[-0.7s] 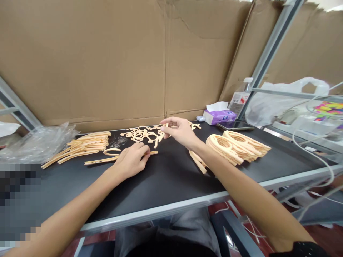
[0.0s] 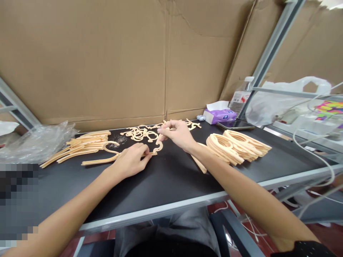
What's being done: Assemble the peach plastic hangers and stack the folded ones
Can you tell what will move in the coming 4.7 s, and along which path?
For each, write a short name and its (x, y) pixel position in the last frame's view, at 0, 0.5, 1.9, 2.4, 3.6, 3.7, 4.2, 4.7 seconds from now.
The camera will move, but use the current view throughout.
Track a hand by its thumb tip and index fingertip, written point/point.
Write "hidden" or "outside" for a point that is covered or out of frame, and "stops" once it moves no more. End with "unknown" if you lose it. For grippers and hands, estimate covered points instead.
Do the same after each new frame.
right hand: (154, 129)/(162, 131) (153, 133)/(160, 132) (156, 150)/(157, 148) (156, 152)/(156, 150) stops

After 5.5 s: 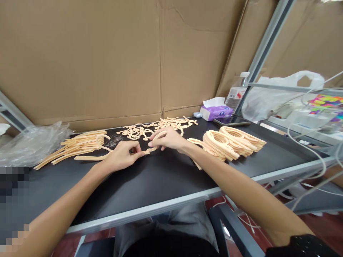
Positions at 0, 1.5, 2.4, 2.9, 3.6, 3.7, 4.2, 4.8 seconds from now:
peach folding hanger body with hook: (111, 153) (122, 160) stops
peach notched hanger end piece: (156, 139) (164, 146) stops
peach notched hanger end piece: hidden (160, 138) (153, 130) (145, 132) (149, 135) (146, 137) stops
left hand: (144, 152)/(140, 156) (150, 152)/(150, 157) (150, 152)/(149, 147) (148, 144)/(146, 139) (147, 144)/(147, 145) (146, 144)/(145, 147) stops
right hand: (149, 145)/(150, 142) (165, 139)/(161, 141) (154, 131)/(152, 133) (147, 130)/(142, 135) (152, 120)/(152, 137) (157, 119)/(159, 132) (181, 138)/(180, 131) (185, 142)/(183, 135)

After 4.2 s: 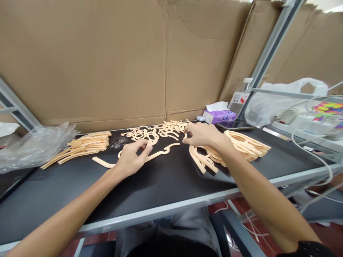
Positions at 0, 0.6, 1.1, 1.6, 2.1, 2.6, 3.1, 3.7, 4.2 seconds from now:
left hand: (150, 147)/(149, 149) (151, 148)/(150, 149) (150, 148)/(149, 152) (151, 148)/(149, 153) (151, 149)/(149, 153) (152, 150)/(150, 154) stops
right hand: (185, 140)/(184, 134) (188, 145)/(186, 138) (183, 144)/(186, 138) (188, 149)/(186, 138) (188, 147)/(192, 143) (187, 149)/(191, 143) (190, 149)/(193, 145) (192, 155)/(187, 144) (190, 153)/(190, 143)

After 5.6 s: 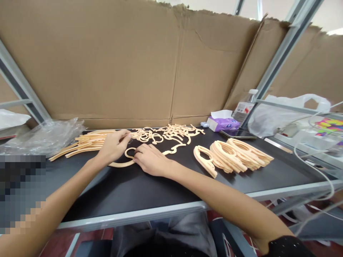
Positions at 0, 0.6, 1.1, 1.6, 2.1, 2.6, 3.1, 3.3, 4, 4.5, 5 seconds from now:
peach folding hanger body with hook: (135, 158) (140, 149) (147, 143) (153, 142) stops
peach notched hanger end piece: (175, 148) (182, 145) (183, 141) (190, 140) hidden hidden hidden hidden hidden hidden hidden
peach notched hanger end piece: (133, 135) (124, 133) (129, 139) (127, 144) (125, 152) (125, 154) (124, 156) (123, 156) (121, 156) (120, 156) (124, 155)
left hand: (131, 136)/(131, 138) (122, 134)/(120, 140) (129, 140)/(127, 142) (128, 143)/(126, 147) (130, 151)/(127, 154) (130, 154)/(127, 157) (129, 155)/(128, 157) (128, 155)/(128, 156) (127, 156)/(124, 159) (126, 155)/(124, 157) (130, 155)/(128, 158)
right hand: (133, 160)/(136, 161) (140, 150)/(140, 150) (146, 141)/(144, 142) (153, 140)/(149, 141) (156, 140)/(150, 139) (156, 141)/(149, 140) (156, 141)/(150, 142) (156, 141)/(149, 142) (154, 141)/(149, 144) (153, 141)/(148, 142) (156, 141)/(149, 140)

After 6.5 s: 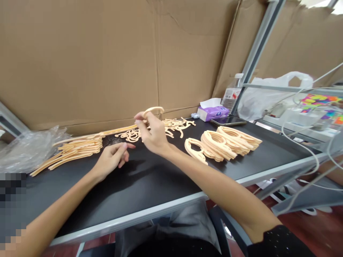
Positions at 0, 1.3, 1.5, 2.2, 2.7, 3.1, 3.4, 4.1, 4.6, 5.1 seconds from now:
peach folding hanger body with hook: (144, 123) (107, 125) (110, 127) (129, 117) (125, 127) (131, 117) (123, 123) (120, 137) (123, 144) (122, 144)
peach notched hanger end piece: hidden (63, 165) (60, 164) (73, 137) (94, 134) (107, 132) (102, 131) (89, 128) (130, 132) (131, 132)
peach notched hanger end piece: (80, 138) (157, 111) (130, 119) hidden hidden hidden hidden hidden hidden hidden
left hand: (128, 144)/(131, 151) (102, 133)/(110, 146) (103, 133)/(112, 147) (107, 134)/(98, 135) unknown
right hand: (138, 120)/(132, 120) (146, 115)/(144, 119) (145, 115)/(138, 119) (147, 121)/(148, 128) (145, 124)/(146, 128) (149, 120)/(149, 125) (143, 125)/(143, 131) (138, 139)/(136, 139) (134, 146)/(132, 143) (133, 146)/(132, 143)

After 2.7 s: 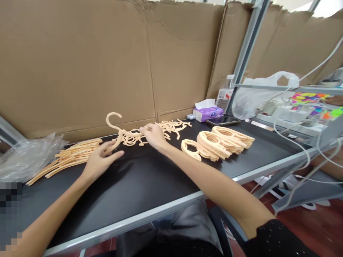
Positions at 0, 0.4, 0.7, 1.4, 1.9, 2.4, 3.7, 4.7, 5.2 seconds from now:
peach folding hanger body with hook: (121, 131) (128, 121) (119, 127) (116, 142) (120, 149) (119, 148) (123, 161) (158, 181) (197, 144)
peach notched hanger end piece: (90, 140) (103, 138) (98, 137) (85, 134) (127, 136) (128, 136) hidden (168, 189) hidden
right hand: (141, 128)/(142, 132) (146, 123)/(146, 128) (140, 128)/(140, 134) (135, 142)/(133, 143) (131, 150)/(129, 147) (130, 150)/(129, 146) (122, 174)/(126, 154) (174, 193)/(166, 171) (202, 153)/(204, 138)

